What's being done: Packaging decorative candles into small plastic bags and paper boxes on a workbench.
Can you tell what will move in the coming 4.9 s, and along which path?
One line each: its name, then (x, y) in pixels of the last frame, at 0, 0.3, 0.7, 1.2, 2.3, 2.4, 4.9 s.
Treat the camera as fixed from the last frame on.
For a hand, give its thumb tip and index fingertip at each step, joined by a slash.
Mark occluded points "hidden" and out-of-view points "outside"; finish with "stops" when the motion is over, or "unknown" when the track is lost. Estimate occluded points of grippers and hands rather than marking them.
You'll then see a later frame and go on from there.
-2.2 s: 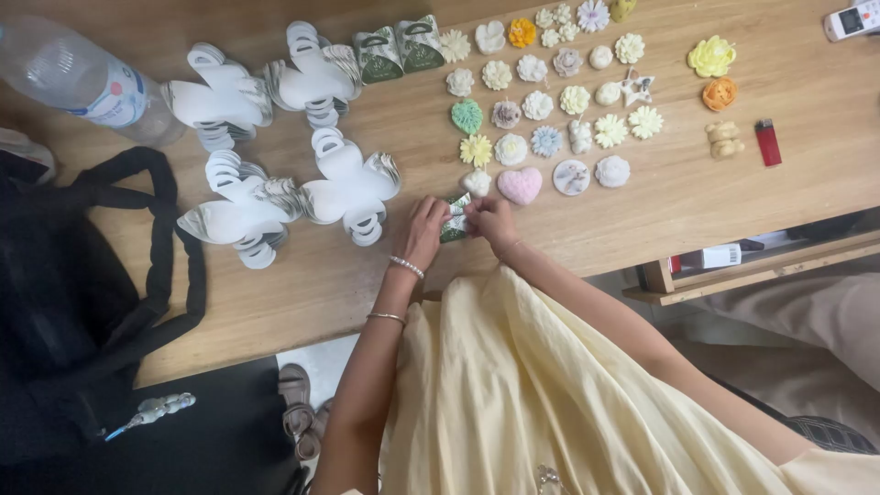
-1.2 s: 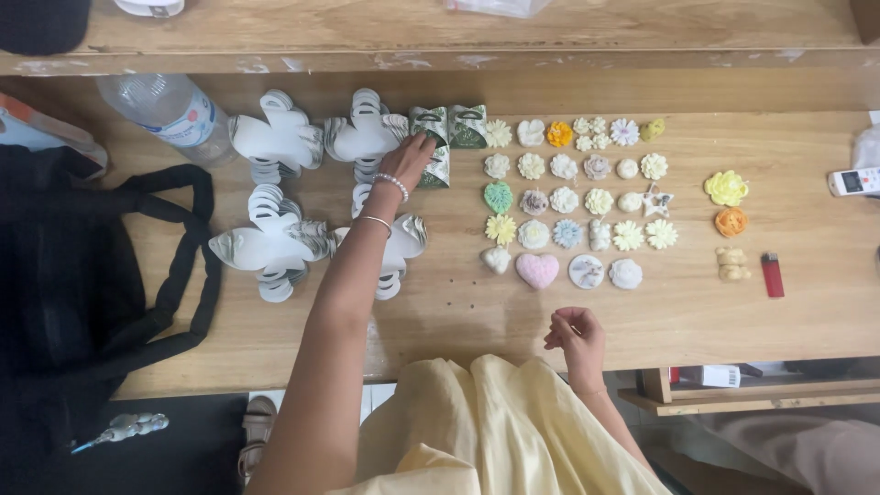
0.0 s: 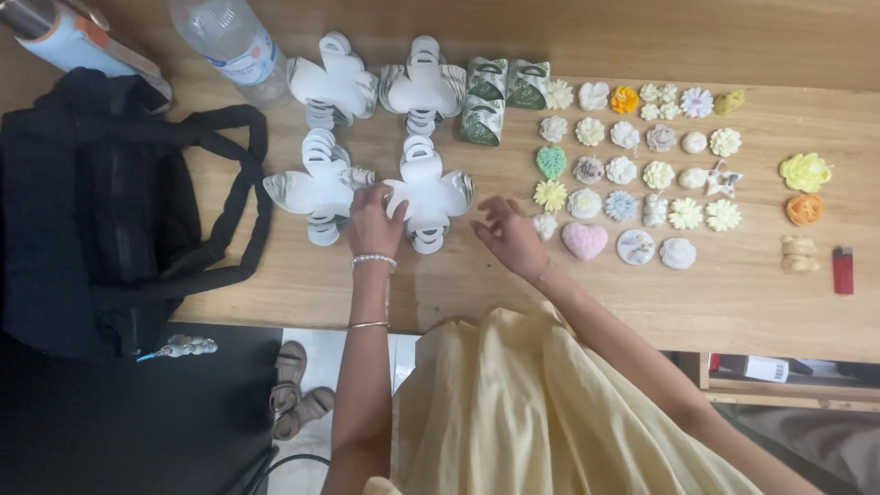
left hand: (405, 201)/(391, 192) (424, 201)/(409, 180) (623, 219)/(628, 196) outside outside outside outside
right hand: (477, 227)/(484, 208) (465, 201)/(472, 181) (744, 185)/(744, 169) outside outside outside outside

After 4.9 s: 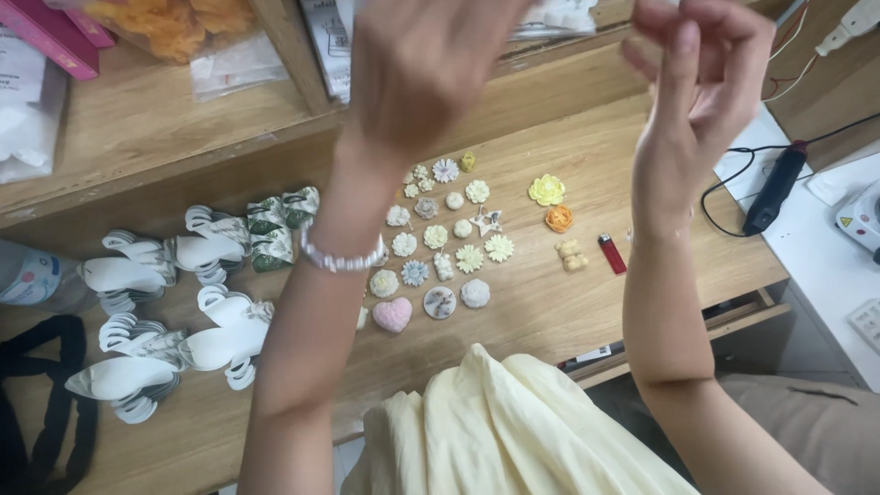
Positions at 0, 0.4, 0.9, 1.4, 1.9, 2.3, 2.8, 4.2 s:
small printed plastic bag: hidden (482, 205) (380, 317) (358, 344) (379, 387) (395, 385) (406, 369) (420, 318)
left hand: (516, 1)/outside (457, 302)/(455, 294) (371, 318)/(338, 282) (345, 336)/(329, 278) (384, 379)/(369, 323) (394, 377)/(376, 305) (399, 366)/(384, 301) (427, 375)/(398, 311)
right hand: (674, 39)/(682, 14) (496, 229)/(486, 205) (396, 329)/(375, 302) (378, 354)/(347, 329) (381, 368)/(366, 334) (407, 370)/(394, 354) (431, 318)/(423, 320) (447, 315)/(451, 290)

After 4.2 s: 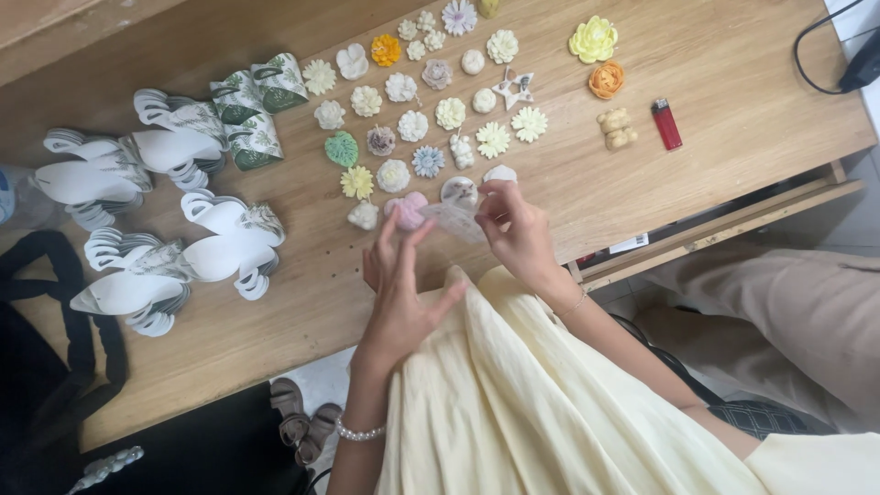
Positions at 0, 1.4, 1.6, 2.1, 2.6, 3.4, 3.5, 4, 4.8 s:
small printed plastic bag: (451, 223) (438, 255) (445, 251) (432, 247) (445, 246) (434, 236) (435, 234) (437, 211) (443, 217)
white flower-shaped candle: (500, 177) (500, 177) (500, 177) (500, 177) (500, 177) (507, 167) (505, 170) (487, 189) (478, 180)
left hand: (467, 286)/(430, 219) (451, 300)/(436, 196) (433, 295)/(422, 206) (414, 259)/(407, 217) (468, 294)/(425, 195) (456, 262)/(398, 201) (453, 265)/(400, 197) (450, 250)/(406, 165) (452, 263)/(435, 168)
right hand: (478, 215)/(483, 188) (450, 253)/(434, 245) (469, 247)/(454, 252) (452, 261)/(440, 264) (449, 265)/(434, 250) (503, 192)/(509, 147) (501, 190)/(510, 151) (488, 217)/(485, 168) (479, 203)/(471, 154)

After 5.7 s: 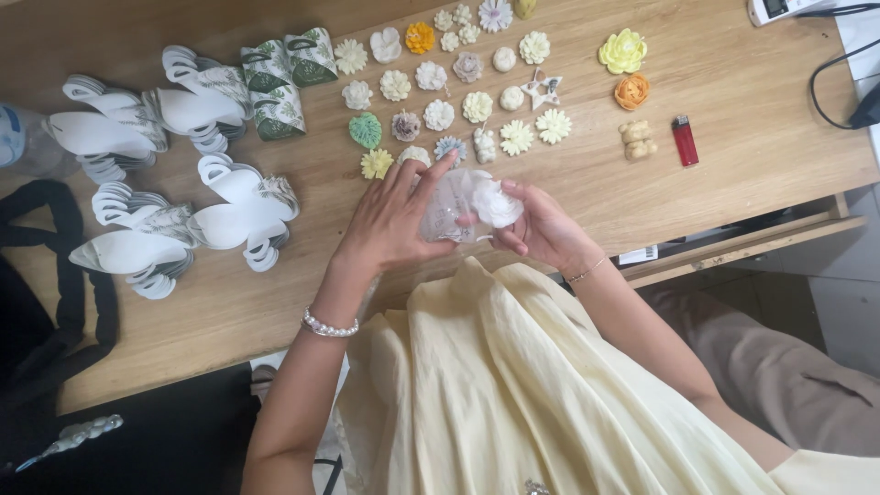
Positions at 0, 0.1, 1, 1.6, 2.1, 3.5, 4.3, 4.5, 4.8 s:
small printed plastic bag: (458, 206) (458, 206) (442, 202) (444, 213) (475, 190) (430, 146) (449, 163) stops
white flower-shaped candle: (496, 205) (497, 205) (483, 199) (465, 212) (475, 188) (425, 154) (434, 176) stops
left hand: (451, 248)/(452, 150) (450, 247)/(452, 150) (429, 175)/(380, 134) (434, 206)/(387, 155) (475, 193)/(481, 176) (422, 152)/(424, 131) (421, 161)/(397, 108) (418, 153)/(411, 137) (416, 156)/(412, 153)
right hand: (509, 183)/(476, 191) (509, 183)/(475, 188) (504, 180)/(468, 183) (494, 201)/(466, 190) (500, 183)/(494, 185) (461, 169)/(454, 159) (483, 157)/(508, 97) (483, 154)/(487, 132) (484, 148)/(485, 142)

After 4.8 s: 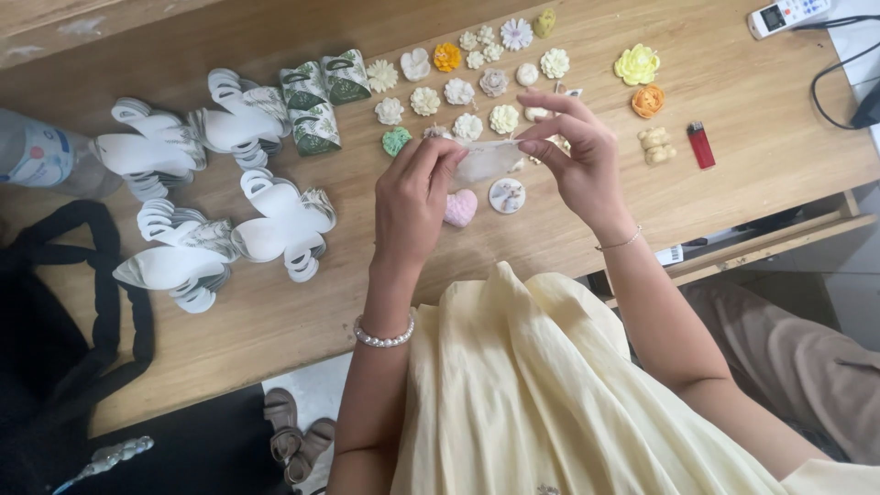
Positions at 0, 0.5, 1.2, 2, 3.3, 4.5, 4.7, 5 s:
small printed plastic bag: (484, 161) (494, 170) (467, 198) (420, 230) (428, 208) (464, 240) hidden hidden
white flower-shaped candle: (480, 164) (490, 179) (471, 198) (422, 228) (431, 207) hidden hidden hidden
foldable leaf-print paper box, white inside: (283, 227) (283, 227) (283, 227) (283, 227) (373, 211) (469, 247) stops
left hand: (459, 154)/(455, 151) (510, 199)/(440, 118) (483, 215)/(414, 138) (285, 214)/(256, 197) (336, 208)/(317, 196) (465, 256)/(430, 228) (474, 262)/(451, 222) (471, 257)/(459, 226)
right hand: (520, 145)/(522, 139) (524, 125)/(522, 111) (479, 238)/(447, 164) (422, 235)/(417, 209) (422, 222)/(432, 177) (464, 252)/(463, 225) (469, 252)/(469, 228) (478, 244)/(475, 223)

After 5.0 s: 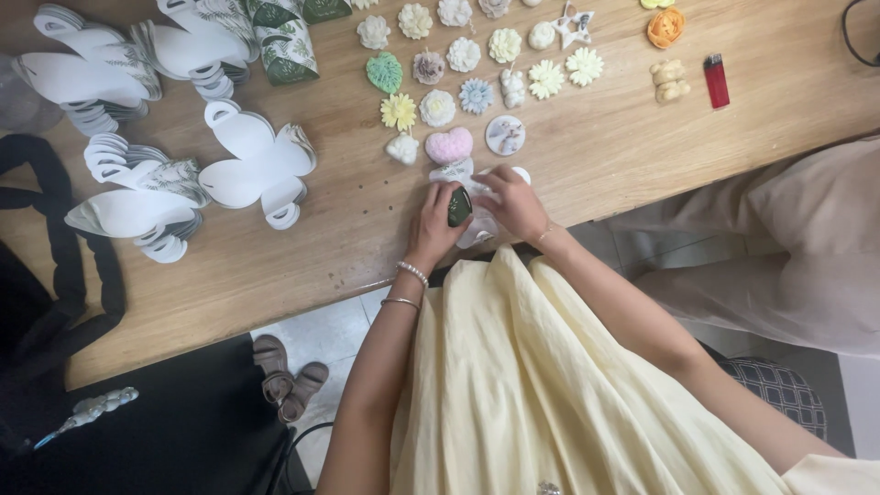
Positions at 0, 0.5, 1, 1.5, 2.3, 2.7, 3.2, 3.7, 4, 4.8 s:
foldable leaf-print paper box, white inside: (465, 206) (466, 199) (464, 186) (459, 196) (487, 198) (490, 197) (499, 195) (460, 184) (370, 152) (353, 138)
left hand: (472, 218)/(460, 185) (477, 208)/(453, 181) (474, 209)/(457, 182) (437, 194)/(436, 172) (480, 199)/(478, 192) (489, 201)/(487, 192) (493, 192)/(490, 186) (452, 187)/(445, 186) (359, 153)/(351, 153) (349, 139)/(344, 133)
right hand: (480, 204)/(477, 181) (491, 186)/(497, 184) (467, 199)/(471, 186) (476, 200)/(470, 187) (504, 197)/(498, 186) (512, 198)/(505, 177) (497, 206)/(498, 182) (506, 185)/(503, 164) (436, 144)/(439, 119) (356, 124)/(359, 115)

